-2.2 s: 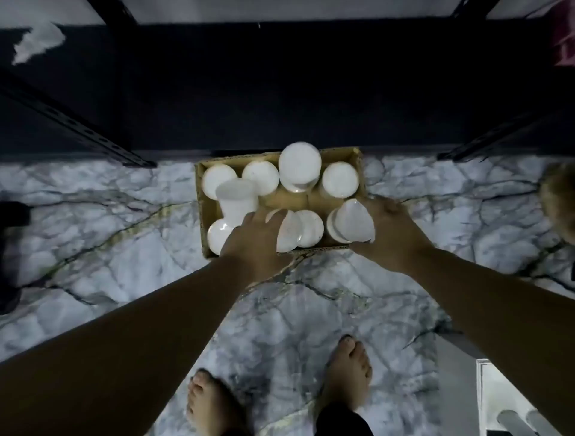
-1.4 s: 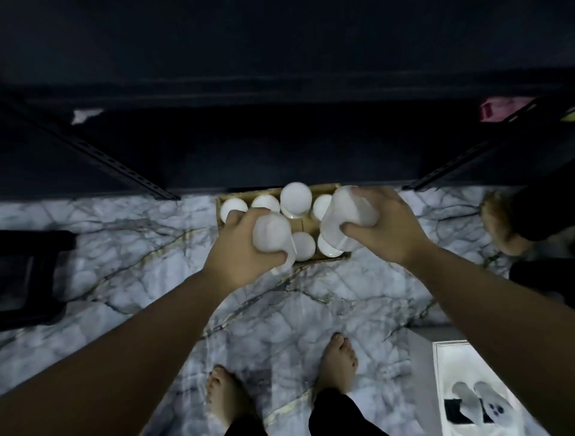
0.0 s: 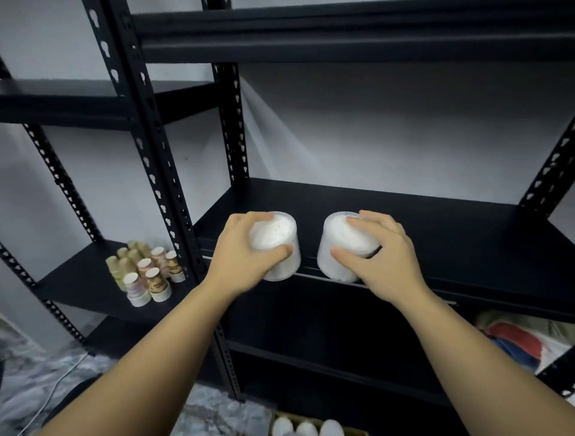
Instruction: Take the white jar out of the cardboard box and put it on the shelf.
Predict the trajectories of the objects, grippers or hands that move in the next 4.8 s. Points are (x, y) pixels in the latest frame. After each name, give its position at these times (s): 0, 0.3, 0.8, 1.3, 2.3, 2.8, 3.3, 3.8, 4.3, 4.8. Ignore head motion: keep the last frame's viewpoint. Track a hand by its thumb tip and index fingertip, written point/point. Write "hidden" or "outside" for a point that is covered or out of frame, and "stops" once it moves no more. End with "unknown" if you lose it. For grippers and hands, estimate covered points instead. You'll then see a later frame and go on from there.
white cylindrical jar: (277, 245) (272, 229) (267, 221) (265, 219) (260, 179) (261, 176) stops
white cylindrical jar: (346, 246) (316, 233) (304, 224) (300, 220) (284, 180) stops
left hand: (290, 247)/(276, 215) (276, 222)/(268, 199) (267, 219)/(263, 193) (259, 215)/(262, 203) (257, 174)/(258, 166) (257, 176)/(253, 159) (274, 219)/(273, 203) (306, 308)/(305, 280) (303, 413)/(302, 383) outside/(293, 424)
right hand: (337, 253)/(347, 221) (299, 231)/(310, 207) (283, 225)/(294, 199) (297, 221)/(298, 208) (278, 177)/(286, 167) (285, 181)/(290, 161) (302, 216)/(309, 199) (348, 317)/(347, 294) (356, 435)/(355, 413) outside/(330, 433)

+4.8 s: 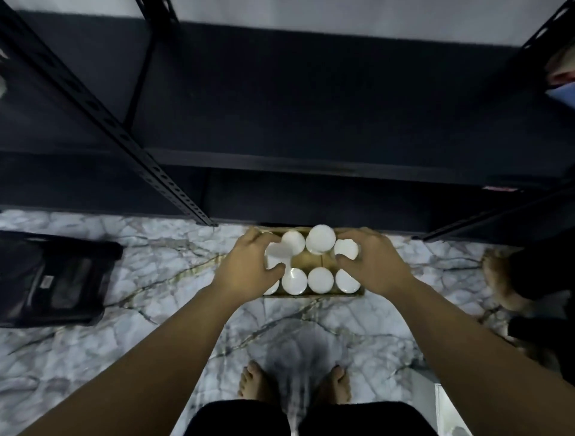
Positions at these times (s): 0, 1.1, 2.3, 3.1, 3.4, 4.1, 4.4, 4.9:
white cylindrical jar: (322, 238) (318, 252) hidden hidden hidden hidden hidden hidden
right hand: (336, 257)/(334, 241) (315, 257)/(317, 238) unknown

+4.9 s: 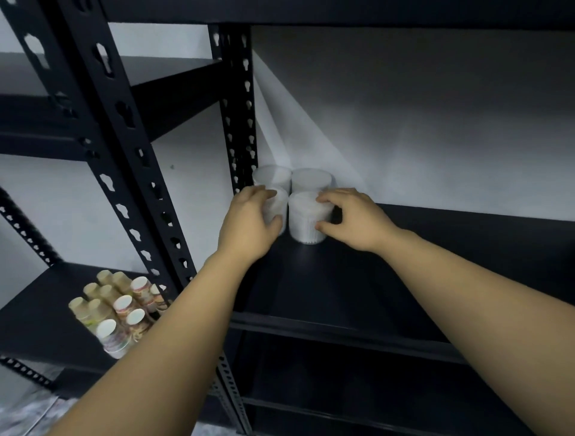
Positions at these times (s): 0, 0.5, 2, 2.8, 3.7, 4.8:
white cylindrical jar: outside outside outside outside outside (303, 281)
white cylindrical jar: outside outside outside outside outside (362, 282)
left hand: (277, 216)/(271, 193) (352, 309)/(345, 278) outside outside outside (322, 280)/(319, 244)
right hand: (319, 225)/(318, 198) (396, 309)/(393, 277) outside outside outside (356, 286)/(362, 259)

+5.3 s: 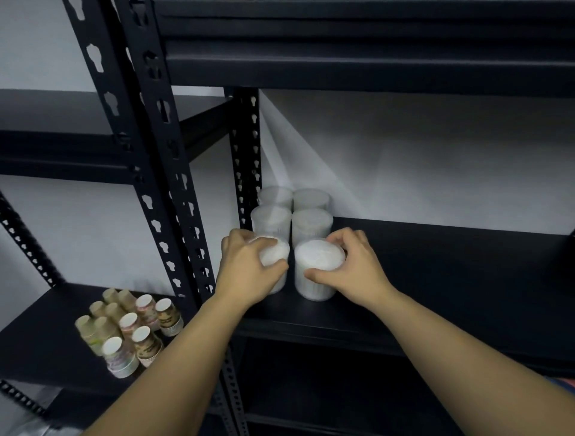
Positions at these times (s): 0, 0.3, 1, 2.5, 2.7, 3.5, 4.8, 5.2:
white cylindrical jar: (272, 263) (273, 256) (261, 252) stops
left hand: (282, 261)/(276, 240) (279, 253)/(273, 234) (308, 290)/(300, 260) outside outside outside outside outside/(517, 422)
right hand: (307, 277)/(326, 245) (304, 266)/(319, 238) (345, 293)/(353, 253) outside outside outside outside outside

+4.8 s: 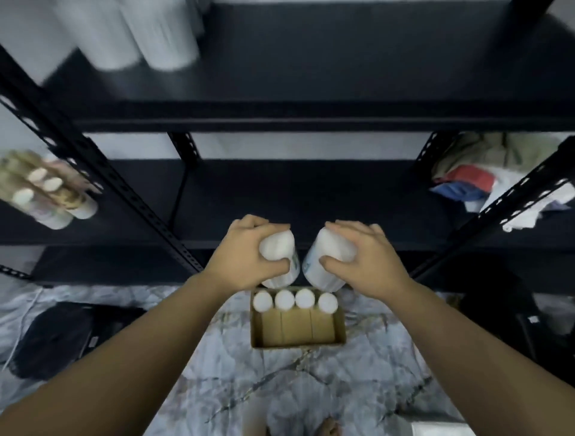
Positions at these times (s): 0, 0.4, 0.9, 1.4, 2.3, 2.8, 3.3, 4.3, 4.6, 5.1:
white cylindrical jar: (279, 258) (289, 169) (248, 61) (257, 40) (257, 40) (245, 20) (238, 5) outside stops
white cylindrical jar: (328, 260) (373, 163) (344, 46) (318, 25) (309, 27) (292, 5) outside stops
left hand: (286, 264)/(289, 226) (302, 175)/(302, 104) (261, 31)/outside (270, 12)/outside (262, 14)/outside outside outside outside (275, 18)/outside (307, 160)/(299, 117)
right hand: (325, 258)/(327, 221) (376, 155)/(385, 82) (331, 20)/outside (291, 7)/outside (308, 23)/(305, 0) outside outside outside (319, 8)/outside (367, 151)/(368, 118)

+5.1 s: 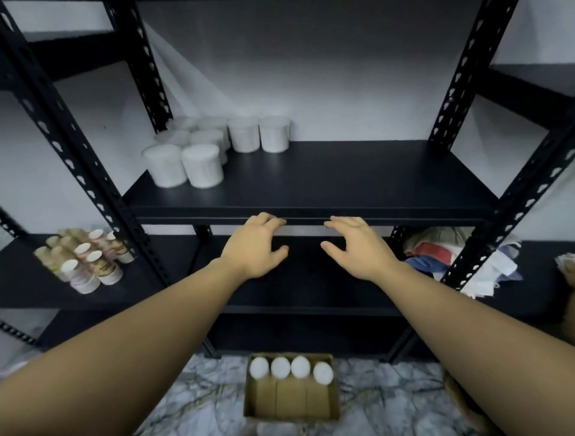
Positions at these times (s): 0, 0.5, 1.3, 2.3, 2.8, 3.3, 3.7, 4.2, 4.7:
white cylindrical jar: (300, 367) (300, 367) (300, 367) (304, 367) (301, 361) (292, 340) (291, 279) (303, 218) (270, 166)
white cylindrical jar: (323, 373) (323, 373) (323, 373) (319, 375) (320, 368) (319, 348) (329, 282) (347, 219) (309, 166)
left hand: (288, 245)/(284, 218) (277, 308)/(273, 282) (288, 367)/(287, 353) (306, 378)/(303, 360) (304, 368)/(300, 348) (299, 345)/(294, 324) (300, 277)/(293, 258) (312, 212)/(302, 194) (281, 164)/(270, 144)
right hand: (325, 241)/(327, 219) (325, 301)/(326, 279) (316, 371)/(319, 357) (315, 382)/(322, 366) (318, 374)/(323, 358) (316, 351)/(321, 333) (322, 281)/(327, 266) (338, 219)/(344, 201) (303, 171)/(310, 153)

